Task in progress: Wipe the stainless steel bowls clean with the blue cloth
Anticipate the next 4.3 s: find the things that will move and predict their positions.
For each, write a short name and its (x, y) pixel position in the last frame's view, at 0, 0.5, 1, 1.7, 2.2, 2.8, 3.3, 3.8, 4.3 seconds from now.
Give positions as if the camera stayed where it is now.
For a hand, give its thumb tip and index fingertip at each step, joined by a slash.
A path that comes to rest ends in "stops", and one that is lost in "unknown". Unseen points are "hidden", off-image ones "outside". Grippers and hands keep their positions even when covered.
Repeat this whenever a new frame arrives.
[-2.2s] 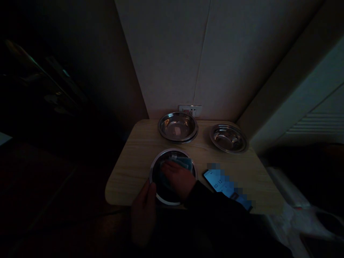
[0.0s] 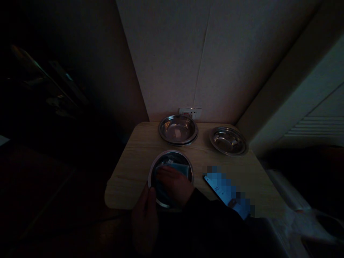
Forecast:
blue cloth: (171, 176) (169, 190) (170, 183) (178, 186) (180, 185) (186, 183) (186, 182) (185, 180) (190, 163)
right hand: (163, 181)/(154, 178) (161, 190)/(151, 190) (159, 180)/(151, 175) (167, 213)/(158, 202) (168, 208)/(162, 204) (176, 206)/(168, 202) (173, 209)/(166, 200) (173, 195)/(169, 193) (175, 175)/(169, 170)

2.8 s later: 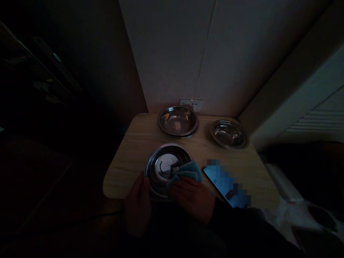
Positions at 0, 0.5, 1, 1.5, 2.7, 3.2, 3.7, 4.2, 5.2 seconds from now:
stainless steel bowl: (170, 171) (173, 172) (173, 174) (172, 169) (171, 172) (168, 173) (170, 176) (176, 170) (177, 175)
blue cloth: (185, 175) (186, 174) (184, 172) (190, 155) (186, 169) (168, 179) (176, 182) (178, 178) (168, 173)
left hand: (147, 177)/(148, 172) (150, 176)/(153, 170) (150, 178)/(152, 171) (152, 176)/(153, 169) (147, 173)/(149, 168) (146, 173)/(149, 169) (145, 171)/(148, 171) (153, 179)/(154, 175) (152, 181)/(155, 174)
right hand: (175, 197)/(167, 193) (172, 199)/(165, 190) (173, 186)/(168, 184) (175, 167)/(168, 161) (175, 182)/(171, 181) (155, 186)/(151, 179) (159, 206)/(153, 200) (166, 195)/(158, 188) (158, 186)/(149, 172)

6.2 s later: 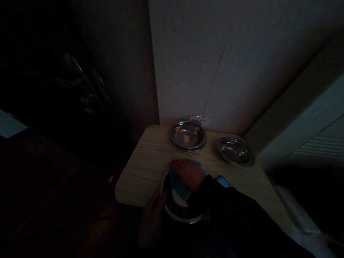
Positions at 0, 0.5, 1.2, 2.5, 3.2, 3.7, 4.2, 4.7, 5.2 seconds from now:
stainless steel bowl: (184, 194) (183, 195) (180, 187) (171, 175) (174, 176) (174, 177) (178, 177) (180, 177) (181, 181)
blue cloth: (183, 181) (182, 183) (189, 179) (189, 171) (184, 183) (192, 177) (195, 178) (186, 180) (177, 185)
left hand: (165, 192)/(166, 183) (165, 190)/(166, 181) (164, 187)/(164, 178) (163, 188)/(156, 180) (162, 189)/(157, 181) (159, 188)/(155, 179) (162, 187)/(160, 179) (164, 182)/(164, 174) (158, 181)/(162, 174)
right hand: (177, 172)/(169, 166) (174, 172)/(167, 169) (183, 166)/(178, 164) (178, 186)/(170, 174) (173, 195)/(165, 185) (180, 194)/(171, 185) (186, 188)/(178, 181) (178, 194)/(168, 193) (167, 202)/(159, 187)

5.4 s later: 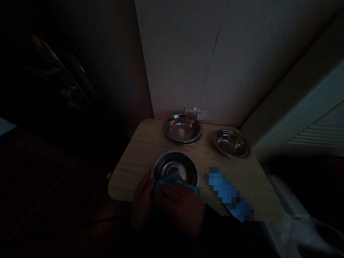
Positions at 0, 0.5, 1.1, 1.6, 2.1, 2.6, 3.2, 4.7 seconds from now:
stainless steel bowl: (175, 178) (181, 181) (185, 181) (184, 178) (182, 182) (181, 183) (180, 182) (176, 178)
blue cloth: (175, 183) (183, 189) (173, 167) (173, 177) (175, 185) (177, 191) (189, 190) (192, 182)
left hand: (154, 176)/(156, 169) (160, 172)/(161, 168) (158, 167)/(167, 166) (158, 174)/(164, 172) (158, 175)/(162, 171) (161, 174)/(162, 172) (159, 172)/(161, 170) (156, 175)/(158, 172)
right hand: (164, 205)/(156, 194) (169, 211)/(158, 205) (176, 165)/(171, 154) (163, 185)/(158, 173) (159, 196)/(153, 185) (160, 215)/(157, 209) (175, 207)/(167, 206) (175, 204)/(169, 200)

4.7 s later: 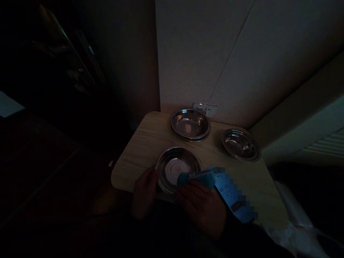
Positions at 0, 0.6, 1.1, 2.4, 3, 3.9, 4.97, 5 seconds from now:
blue cloth: (197, 180) (197, 184) (200, 182) (185, 186) (190, 187) (196, 187) stops
right hand: (178, 200)/(171, 196) (179, 203)/(172, 198) (183, 204)/(175, 199) (165, 201)/(161, 195) (169, 202)/(164, 198) (177, 205)/(170, 201) (170, 204)/(166, 197) (172, 206)/(168, 199)

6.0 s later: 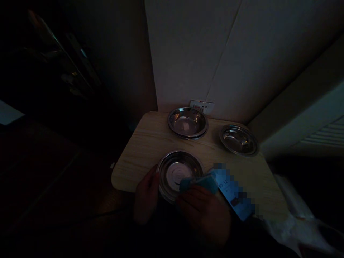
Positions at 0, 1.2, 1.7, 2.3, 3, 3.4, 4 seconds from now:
blue cloth: (199, 185) (202, 184) (192, 188) (191, 184) (199, 189) (186, 190) (200, 191)
right hand: (179, 205)/(173, 202) (185, 207)/(179, 204) (169, 208)/(165, 206) (171, 199)/(165, 196) (177, 207)/(174, 207) (160, 197)/(157, 200) (177, 207)/(172, 205)

